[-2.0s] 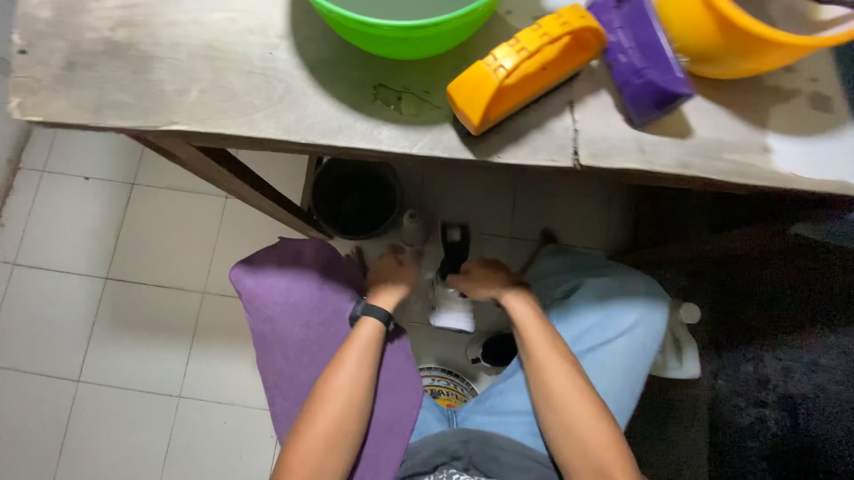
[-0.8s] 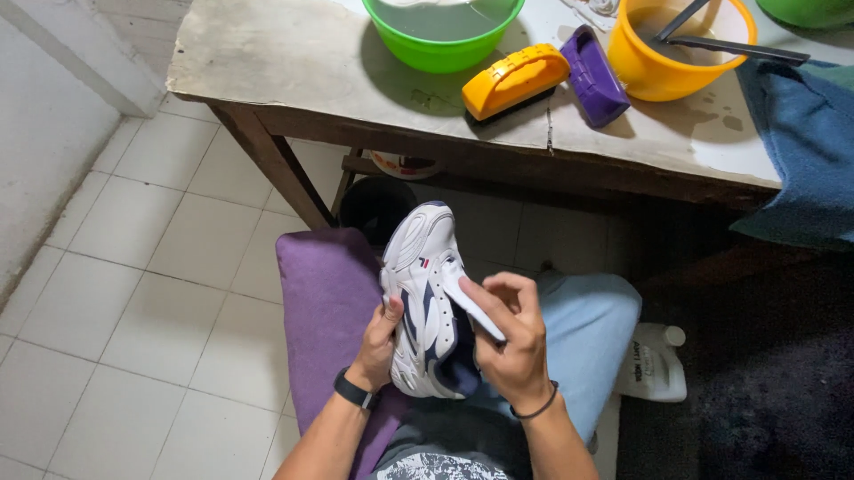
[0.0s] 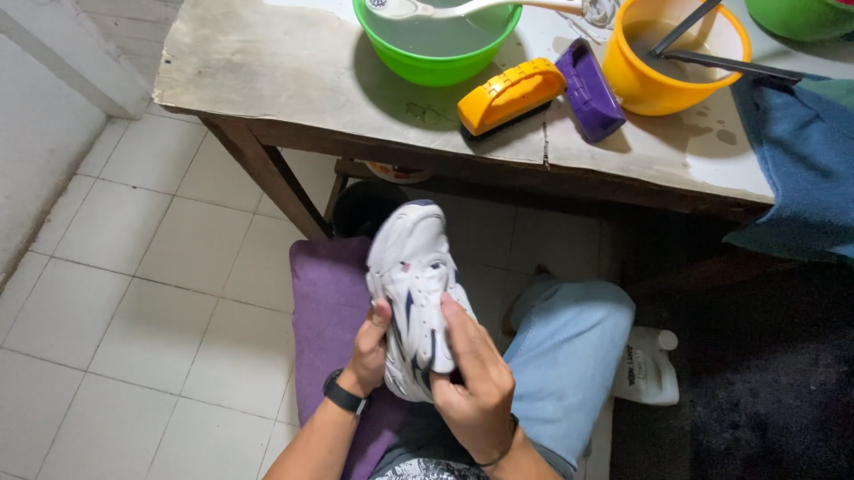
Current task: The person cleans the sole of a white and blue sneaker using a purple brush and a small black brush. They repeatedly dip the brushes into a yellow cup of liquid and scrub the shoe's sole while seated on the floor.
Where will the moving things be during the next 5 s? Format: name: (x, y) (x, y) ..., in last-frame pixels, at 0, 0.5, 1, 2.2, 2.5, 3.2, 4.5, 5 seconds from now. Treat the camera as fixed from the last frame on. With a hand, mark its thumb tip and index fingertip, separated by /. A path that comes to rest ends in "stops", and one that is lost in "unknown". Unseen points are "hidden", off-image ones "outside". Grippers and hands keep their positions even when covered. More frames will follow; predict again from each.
white and blue sneaker: (415, 299) (402, 286) (388, 263) (418, 252) (396, 254) (387, 259) (408, 262) (404, 261)
purple scrub brush: (590, 91) (590, 91) (590, 91) (692, 23) (675, 44) (703, 12) (673, 37) (688, 24)
left hand: (380, 300)/(408, 273) (366, 300)/(393, 274) (376, 277)/(377, 221) (399, 285)/(396, 225) (372, 297)/(375, 228) (374, 302)/(357, 235) (399, 304)/(384, 237) (397, 306)/(376, 236)
right hand: (449, 342)/(447, 308) (439, 353)/(415, 284) (425, 333)/(427, 326) outside (671, 25)/(672, 30) outside (656, 18)/(665, 27) outside

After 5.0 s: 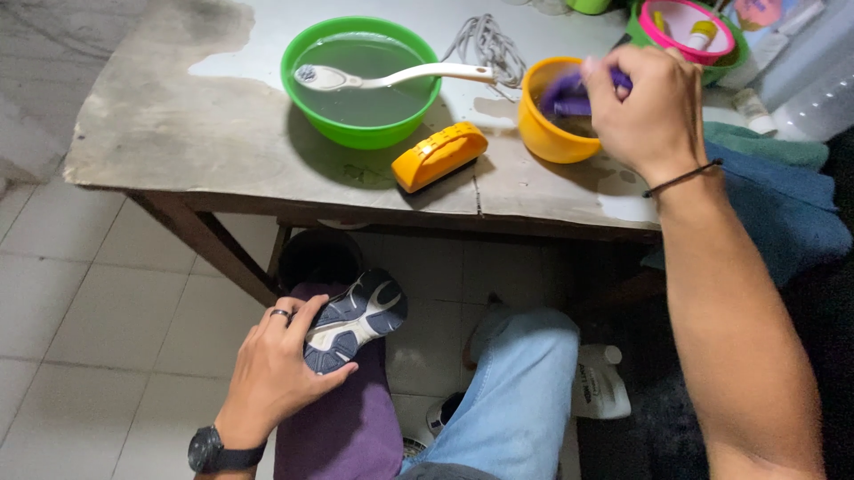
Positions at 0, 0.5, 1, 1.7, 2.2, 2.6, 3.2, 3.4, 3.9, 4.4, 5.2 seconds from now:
white and blue sneaker: (354, 321) (333, 334) (303, 355) (303, 351) (301, 363) (303, 349) (299, 352) (300, 357) (299, 357) (277, 377) (284, 384)
purple scrub brush: (579, 96) (453, 231) (369, 322) (334, 356) (350, 333) (320, 380) (350, 344) (335, 379) (320, 399) (371, 319) (341, 339)
left hand: (351, 368)/(323, 299) (324, 390)/(296, 318) (328, 411)/(280, 351) (321, 409)/(285, 358) (327, 411)/(288, 362) (325, 404)/(290, 359) (320, 401)/(277, 357) (315, 401)/(275, 355) (308, 413)/(269, 353) (270, 452)/(238, 371) (280, 452)/(246, 375)

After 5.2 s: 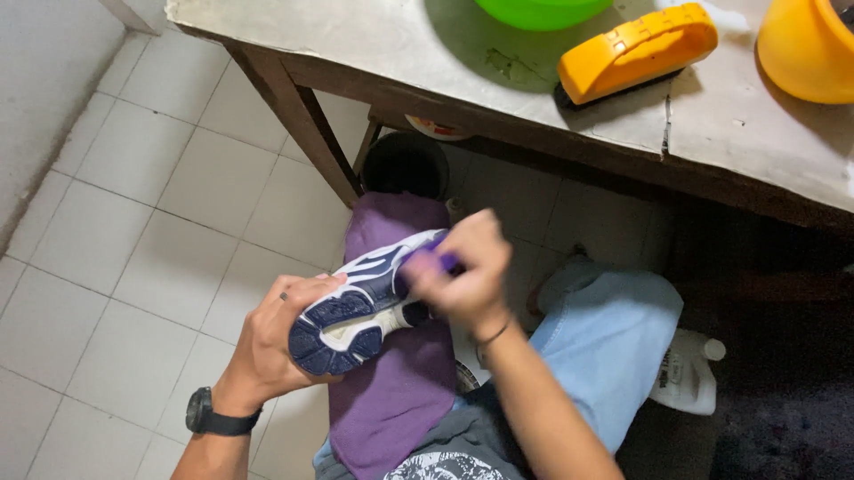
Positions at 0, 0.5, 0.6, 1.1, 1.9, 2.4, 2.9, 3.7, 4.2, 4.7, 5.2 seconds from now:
white and blue sneaker: (370, 303) (375, 291) (365, 292) (365, 288) (374, 281) (378, 288) (391, 286) (424, 290) (417, 289) (407, 286) (402, 276)
purple scrub brush: (427, 264) (483, 219) (465, 240) (471, 247) (437, 299) (437, 290) (778, 210) (736, 106) stops
small black brush: hidden hidden hidden hidden hidden hidden outside outside outside (641, 200) (423, 293)
left hand: (357, 368)/(334, 284) (350, 360)/(332, 275) (346, 357)/(328, 269) (343, 352)/(324, 270) (357, 353)/(336, 266) (371, 359)/(346, 267) (379, 345)/(356, 267) (429, 347)/(392, 266) (417, 347)/(381, 263) (413, 353)/(383, 269) (419, 334)/(387, 270)
right hand: (427, 237)/(449, 253) (460, 210)/(478, 218) (448, 230)/(470, 236) (458, 238)/(470, 251) (426, 299)/(456, 312) (434, 284)/(458, 297) (837, 219)/(837, 228) outside outside unknown

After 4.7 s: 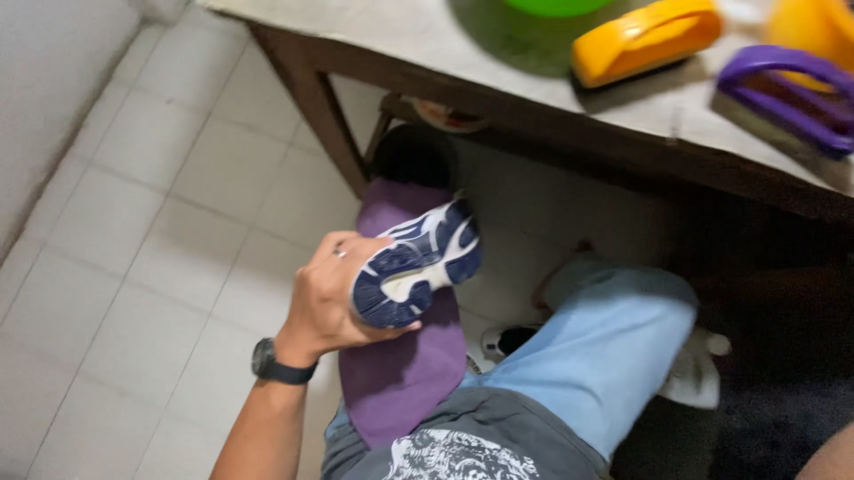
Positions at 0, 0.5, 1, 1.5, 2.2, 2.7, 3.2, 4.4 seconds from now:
small black brush: (648, 185) (431, 273) (433, 270) (448, 251) (433, 289) (427, 286) (422, 289) (438, 270)
left hand: (420, 329)/(393, 247) (426, 314)/(396, 251) (428, 309)/(397, 251) (427, 303)/(397, 249) (431, 311)/(405, 249) (426, 305)/(401, 251) (414, 318)/(384, 257) (415, 318)/(379, 255)

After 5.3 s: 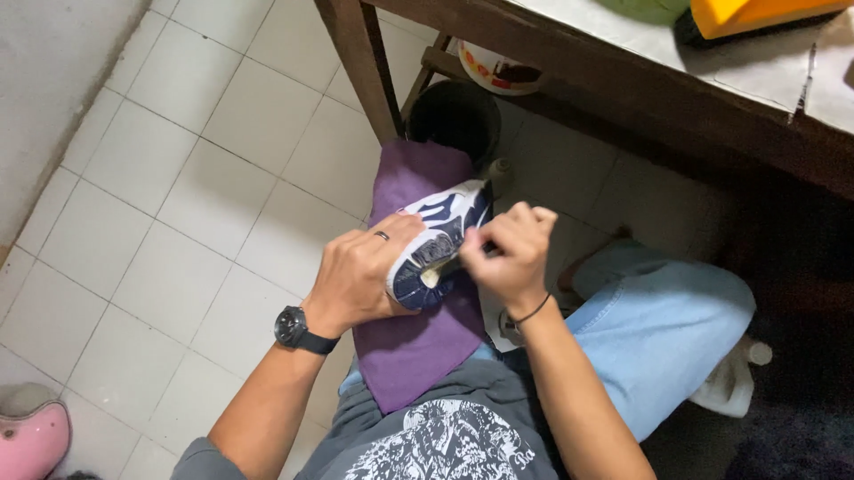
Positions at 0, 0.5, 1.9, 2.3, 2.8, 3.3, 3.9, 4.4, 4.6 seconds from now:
small black brush: (470, 256) (471, 261) (492, 261) (499, 236) (495, 245) (477, 257) (492, 235) (513, 219) (476, 239)
left hand: (437, 300)/(424, 230) (426, 297)/(419, 224) (424, 296)/(423, 213) (437, 297)/(431, 217) (441, 293)/(433, 222) (450, 293)/(435, 222) (457, 296)/(433, 225) (452, 299)/(430, 228) (447, 298)/(419, 225)
right hand: (466, 230)/(479, 253) (475, 240)/(480, 262) (491, 229)/(493, 254) (500, 217)/(501, 244) (489, 228)/(495, 262) (474, 233)/(483, 261) (485, 213)/(489, 243) (500, 193)/(502, 225) (476, 207)/(482, 239)

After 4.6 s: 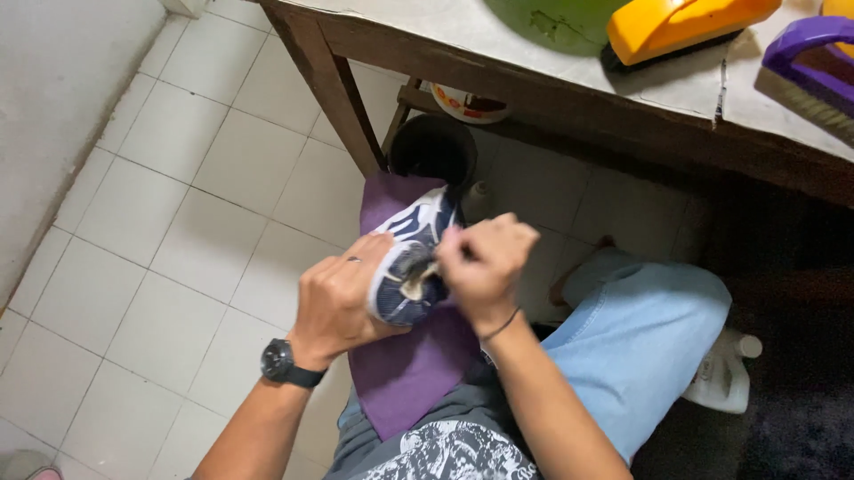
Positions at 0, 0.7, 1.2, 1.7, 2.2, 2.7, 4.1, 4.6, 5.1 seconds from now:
white and blue sneaker: (411, 259) (390, 268) (389, 269) (417, 251) (402, 257) (405, 270) (407, 268) (409, 265) (397, 261)
small black brush: (454, 256) (512, 207) (611, 196) outside outside (714, 172) (478, 208) (490, 197) (499, 194)
left hand: (431, 315)/(399, 248) (384, 338)/(356, 256) (364, 341)/(349, 242) (351, 264)/(359, 230) (339, 288)/(343, 229) (388, 346)/(365, 245) (395, 341)/(376, 250) (396, 341)/(377, 250) (377, 331)/(362, 241)
right hand: (451, 226)/(459, 256) (498, 194)/(501, 220) (641, 205)/(640, 194) outside outside (749, 175)/(744, 176) (475, 190)/(482, 195) (478, 184)/(486, 185) (492, 181)/(494, 184)

